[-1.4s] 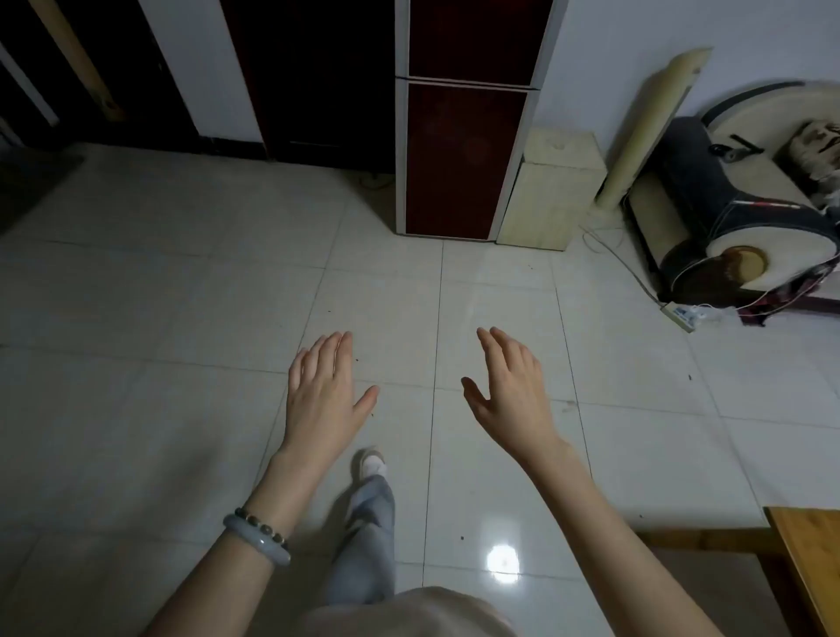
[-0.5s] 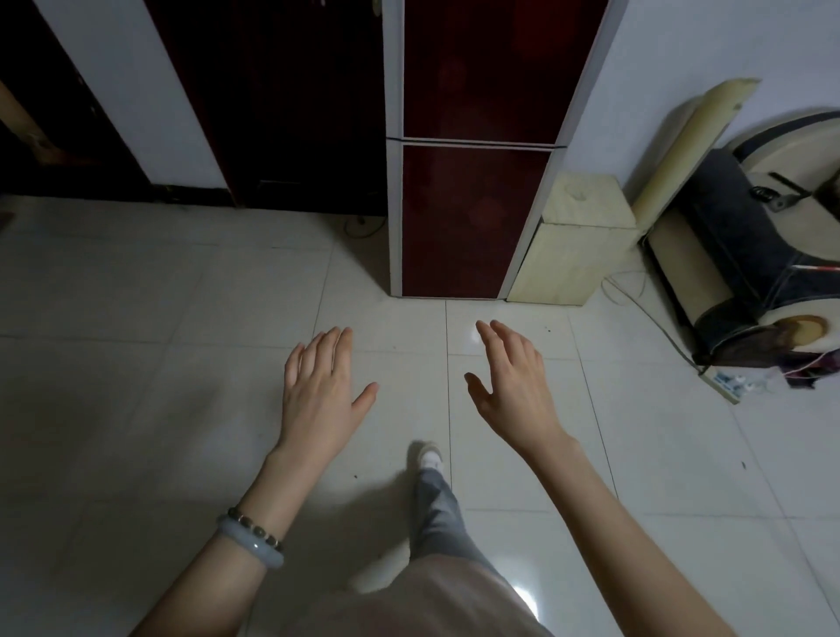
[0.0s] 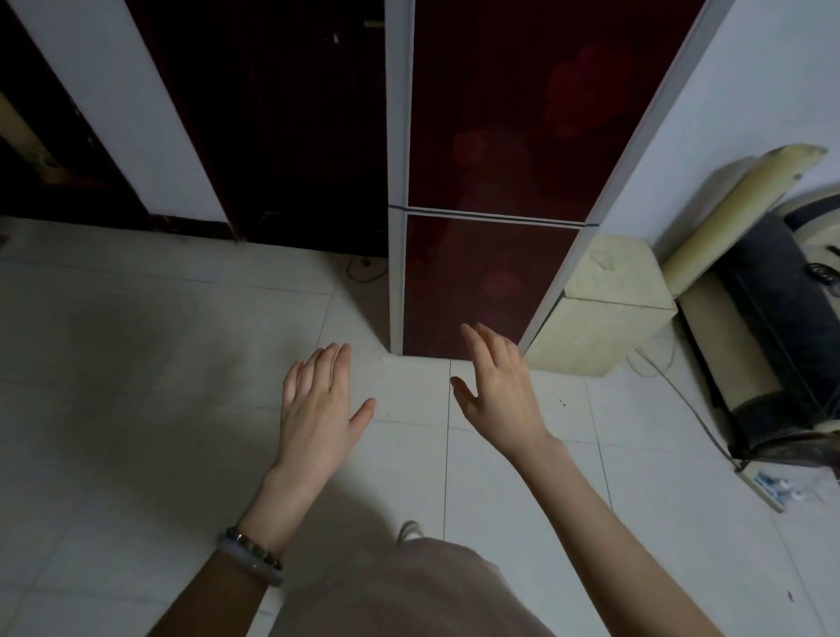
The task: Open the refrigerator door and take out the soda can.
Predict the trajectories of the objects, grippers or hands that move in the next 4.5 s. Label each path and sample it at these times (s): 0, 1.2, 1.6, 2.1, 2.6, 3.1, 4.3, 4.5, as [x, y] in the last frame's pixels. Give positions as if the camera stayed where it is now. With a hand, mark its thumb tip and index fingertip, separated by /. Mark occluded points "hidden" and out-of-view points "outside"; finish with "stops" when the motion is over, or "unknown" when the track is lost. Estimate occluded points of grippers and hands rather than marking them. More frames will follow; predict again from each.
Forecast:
dark red upper refrigerator door: [532, 110] [532, 110] [532, 110] [532, 110] outside [589, 40] [706, 114] [747, 113]
left hand: [369, 399]/[339, 355] [343, 188]/[339, 152] [360, 109]/[352, 73] [396, 45]/[392, 26] [393, 50]/[389, 39] [398, 88]/[403, 75] [567, 241]/[612, 199] [612, 249]/[655, 181]
right hand: [458, 385]/[468, 330] [385, 204]/[389, 166] [403, 127]/[401, 84] [413, 62]/[417, 13] [412, 69]/[418, 16] [405, 116]/[438, 48] [625, 244]/[706, 192] [688, 265]/[779, 224]

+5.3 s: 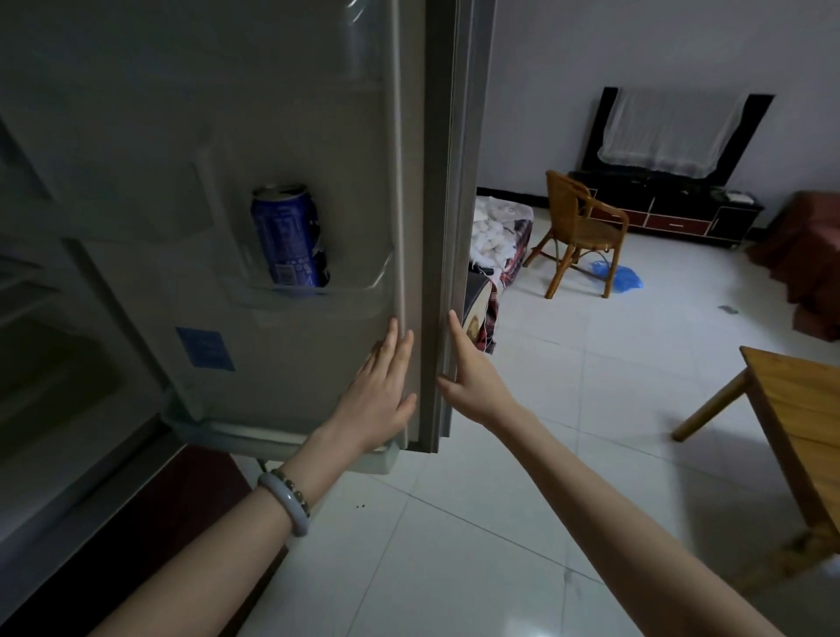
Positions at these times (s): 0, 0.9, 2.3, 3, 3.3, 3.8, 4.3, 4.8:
dark red upper refrigerator door: [282, 204] [268, 174] [267, 169] stops
blue soda can: [290, 238] [290, 238] [290, 238] [311, 210] [309, 212] [302, 177] [317, 268] [329, 336]
left hand: [421, 388]/[407, 324] [419, 283]/[413, 239] [400, 254]/[393, 245] [355, 175]/[316, 169] [359, 181]/[322, 174] [368, 147]/[324, 131] [380, 237]/[342, 203] [395, 308]/[357, 272]
right hand: [436, 376]/[451, 307] [428, 270]/[432, 229] [427, 223]/[422, 201] [356, 187]/[349, 170] [364, 189]/[350, 188] [362, 156]/[347, 149] [385, 252]/[363, 216] [411, 309]/[388, 279]

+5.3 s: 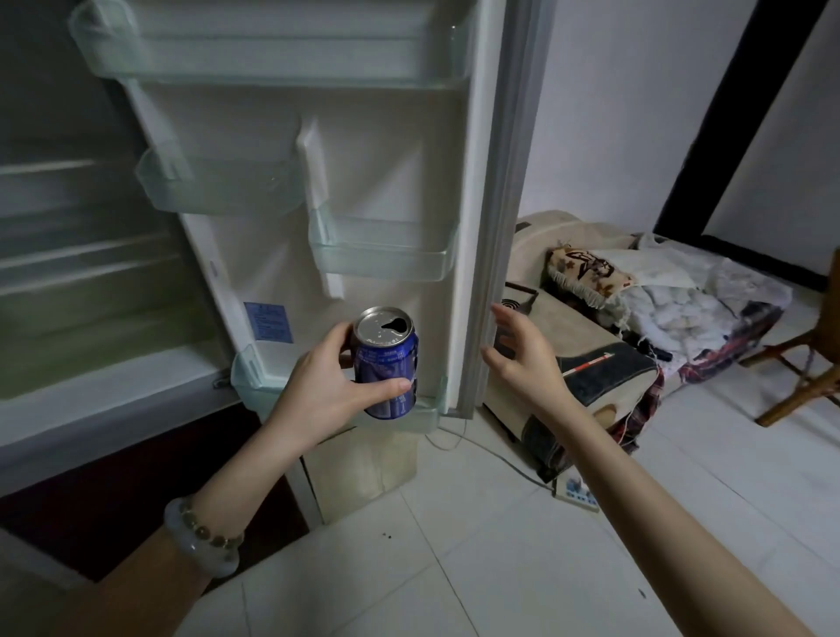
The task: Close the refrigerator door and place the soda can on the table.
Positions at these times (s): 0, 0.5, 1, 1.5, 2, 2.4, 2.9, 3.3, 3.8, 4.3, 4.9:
dark red upper refrigerator door: [325, 197] [345, 196] [357, 209] [360, 256] [173, 348] outside outside outside outside outside outside
blue soda can: [386, 363] [439, 344] [411, 350] [368, 420] [111, 613] outside outside outside outside outside outside
left hand: [407, 385]/[379, 330] [468, 363]/[418, 318] [443, 368]/[387, 321] [402, 437]/[354, 392] [181, 627]/[73, 568] outside outside outside outside outside outside
right hand: [479, 348]/[490, 303] [472, 309]/[512, 264] [480, 306]/[508, 270] [465, 372]/[473, 327] [256, 542]/[266, 437] outside outside outside outside outside outside

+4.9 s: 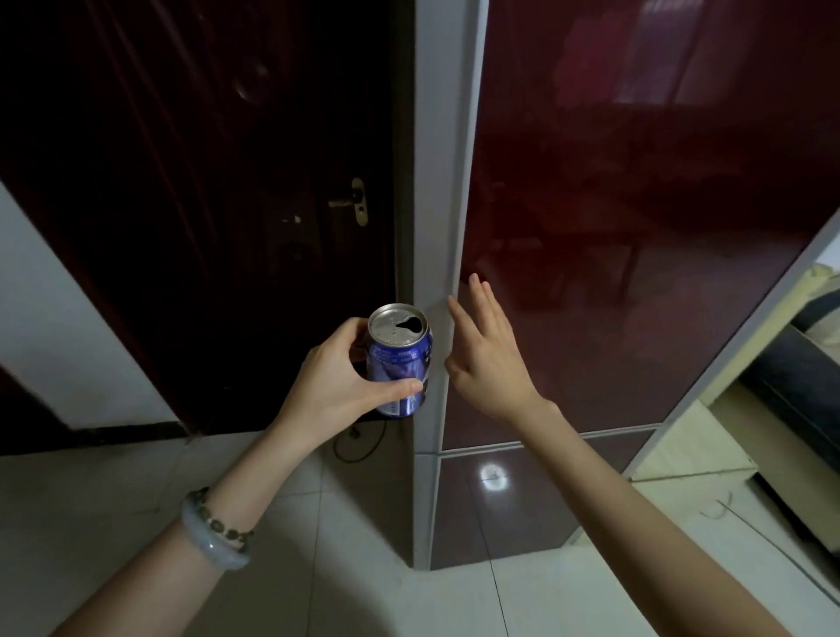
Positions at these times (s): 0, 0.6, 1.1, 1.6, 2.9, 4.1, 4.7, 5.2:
blue soda can: [398, 360] [600, 473] outside hidden hidden hidden hidden hidden
left hand: [423, 387]/[395, 333] [584, 499]/[570, 420] outside unknown
right hand: [456, 358]/[454, 298] [605, 475]/[558, 469] outside unknown

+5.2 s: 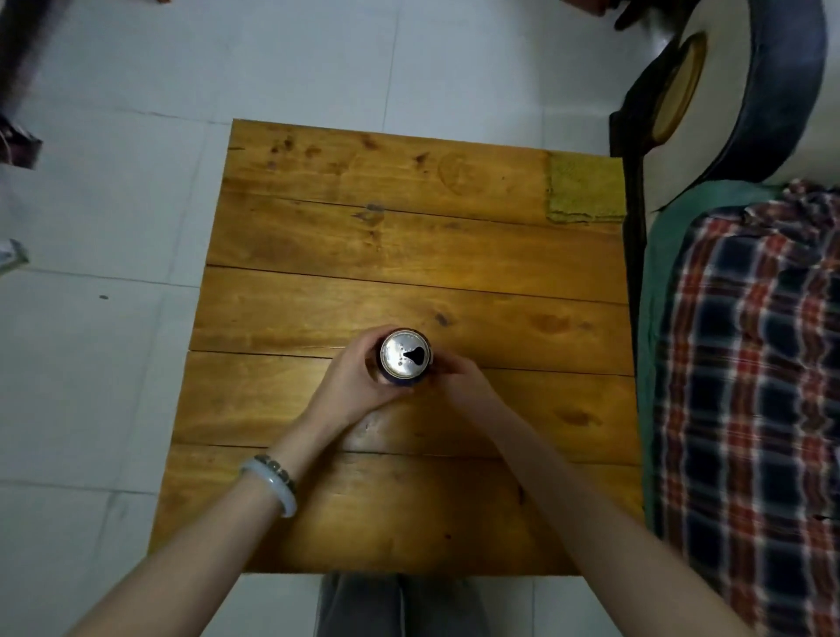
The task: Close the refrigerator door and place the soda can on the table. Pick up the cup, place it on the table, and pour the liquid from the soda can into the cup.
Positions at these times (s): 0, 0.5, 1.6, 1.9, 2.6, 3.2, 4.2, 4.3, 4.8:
left hand: [417, 394]/[403, 332] [422, 395]/[414, 337] outside outside unknown
right hand: [431, 383]/[411, 355] [433, 382]/[418, 363] [140, 621]/[21, 491] outside unknown

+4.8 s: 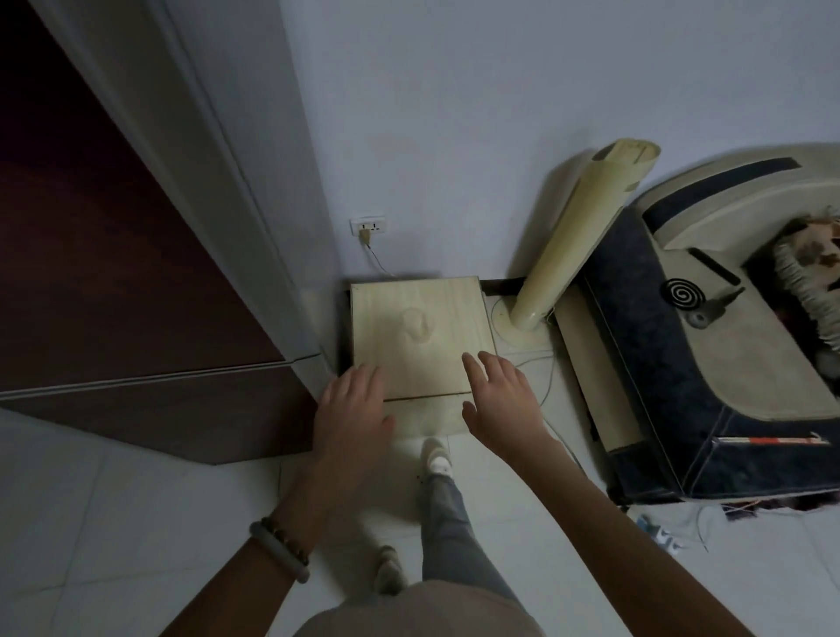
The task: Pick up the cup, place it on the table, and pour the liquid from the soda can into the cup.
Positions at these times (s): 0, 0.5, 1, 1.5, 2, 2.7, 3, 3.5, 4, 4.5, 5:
clear plastic cup: [416, 324] [416, 324] [416, 324] [416, 324] [429, 301] [498, 273] [530, 325] [621, 542] outside hidden hidden
left hand: [383, 442]/[372, 388] [417, 327]/[397, 294] [417, 326]/[400, 302] [421, 333]/[412, 309] [436, 308]/[421, 277] [515, 284]/[497, 242] [534, 351]/[536, 294] [601, 592]/[652, 523] outside unknown
right hand: [466, 393]/[466, 345] [473, 329]/[469, 295] [447, 331]/[444, 304] [434, 338]/[429, 313] [437, 308]/[437, 276] [513, 296]/[500, 276] [542, 362]/[536, 329] [608, 603]/[619, 550] outside unknown

